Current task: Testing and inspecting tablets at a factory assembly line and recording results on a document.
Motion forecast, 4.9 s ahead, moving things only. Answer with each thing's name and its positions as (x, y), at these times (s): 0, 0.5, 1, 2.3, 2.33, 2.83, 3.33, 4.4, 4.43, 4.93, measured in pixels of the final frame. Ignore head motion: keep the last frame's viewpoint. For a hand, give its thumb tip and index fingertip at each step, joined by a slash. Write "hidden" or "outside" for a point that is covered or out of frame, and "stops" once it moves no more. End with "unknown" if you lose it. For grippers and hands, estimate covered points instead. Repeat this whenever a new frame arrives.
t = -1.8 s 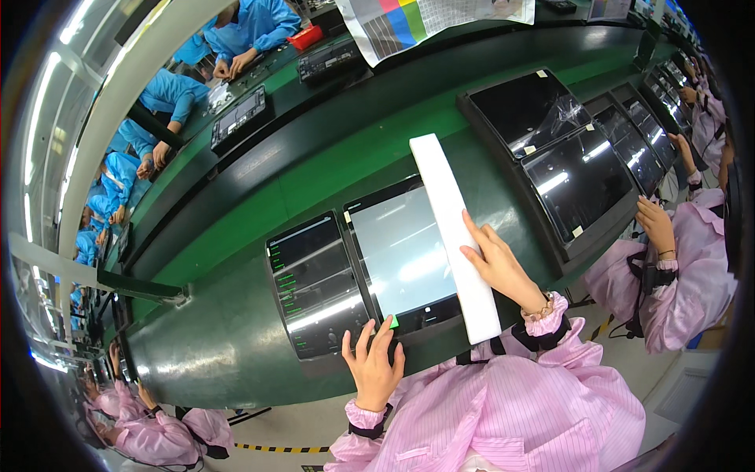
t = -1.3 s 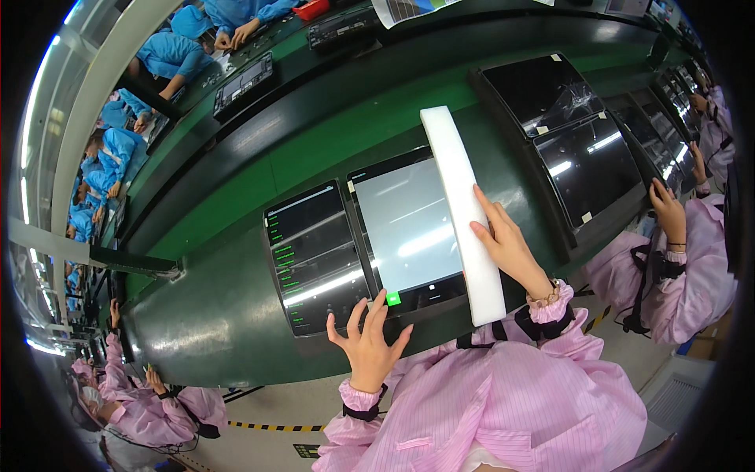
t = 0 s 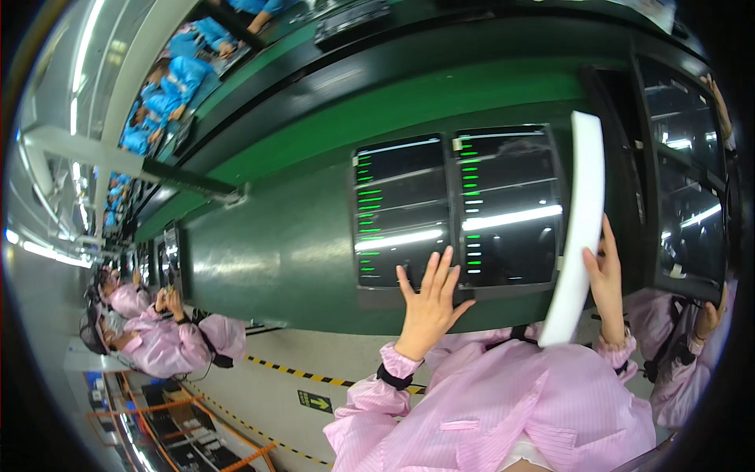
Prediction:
white foam strip: (583, 230) (456, 112) (432, 103) (336, 261) (336, 261) (336, 261) (336, 261) (336, 261) (336, 261) (314, 230)
black tray with two tablets: (454, 212) (358, 123) (330, 105) (300, 108) stops
black foam tablet tray: (678, 171) (678, 171) (678, 171) (660, 165) (658, 163) (668, 195) (498, 200) (482, 217) stops
black tablet: (689, 224) (689, 224) (689, 224) (678, 215) (671, 209) (662, 231) (431, 222) (431, 229) stops
black tablet: (677, 116) (677, 116) (677, 116) (654, 110) (650, 106) (669, 129) (554, 182) (537, 196) stops
left hand: (474, 307)/(456, 269) (382, 187)/(340, 154) (309, 128)/(286, 124) (553, 296)/(539, 250) (566, 299)/(556, 253) (576, 248)/(588, 235) (358, 210)/(368, 210) (384, 233)/(378, 210) (384, 234)/(378, 210) (367, 276)/(358, 240)
right hand: (586, 252)/(606, 215) (476, 121)/(491, 96) (472, 128)/(481, 103) (705, 220)/(706, 209) (703, 219)/(704, 208) (699, 260)/(697, 251) (505, 353)/(499, 350) (523, 234)/(509, 198) (516, 239)/(504, 206) (481, 221)/(480, 232)

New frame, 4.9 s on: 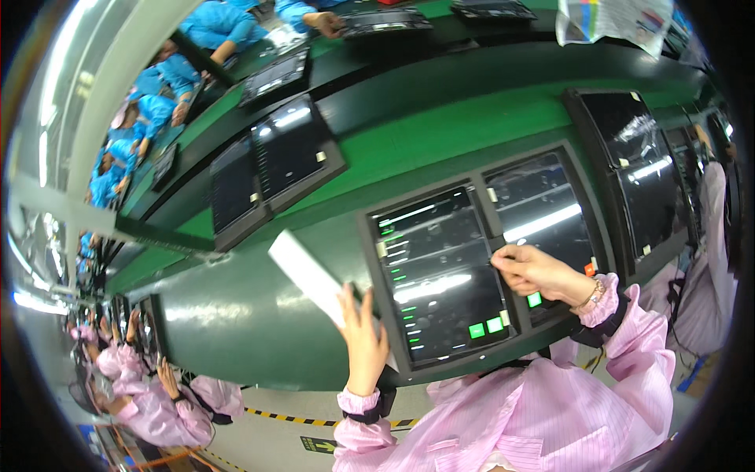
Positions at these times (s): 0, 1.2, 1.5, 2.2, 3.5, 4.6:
black tablet: (439, 274) (513, 258) (528, 178) (600, 49) (621, 126) (627, 121)
left hand: (381, 330)/(369, 295) (454, 341)/(462, 307) (459, 282)/(482, 242) (618, 160)/(559, 60) (609, 175)/(589, 126) (586, 264)/(585, 242)
right hand: (499, 263)/(498, 274) (647, 194)/(650, 161) (662, 184)/(633, 199) (667, 60)/(648, 55) (699, 156)/(679, 139) (720, 165)/(703, 148)

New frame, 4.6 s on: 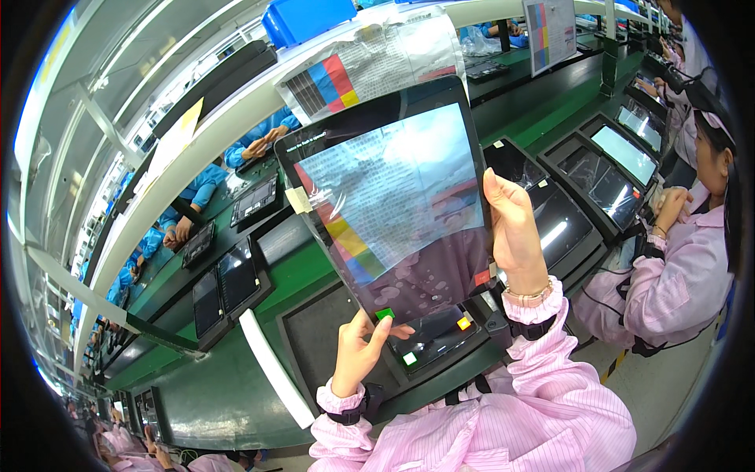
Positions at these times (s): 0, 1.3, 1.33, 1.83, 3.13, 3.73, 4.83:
white foam strip: (272, 371) (272, 371) (272, 371) (274, 368) (361, 332) stops
black tablet: (392, 206) (328, 322) (329, 326) (331, 342) (325, 347) stops
black tablet: (434, 336) (434, 336) (434, 336) (434, 336) (408, 306) (398, 311) (401, 315)
left hand: (390, 322)/(395, 306) (292, 363)/(298, 347) (288, 365)/(291, 351) (305, 399)/(294, 381) (356, 402)/(326, 388) (347, 411)/(331, 401) (337, 397)/(325, 376)
right hand: (495, 174)/(460, 180) (358, 290)/(363, 259) (357, 295)/(361, 269) (353, 320)/(348, 290) (456, 285)/(458, 277) (450, 278)/(444, 273) (482, 288)/(473, 267)

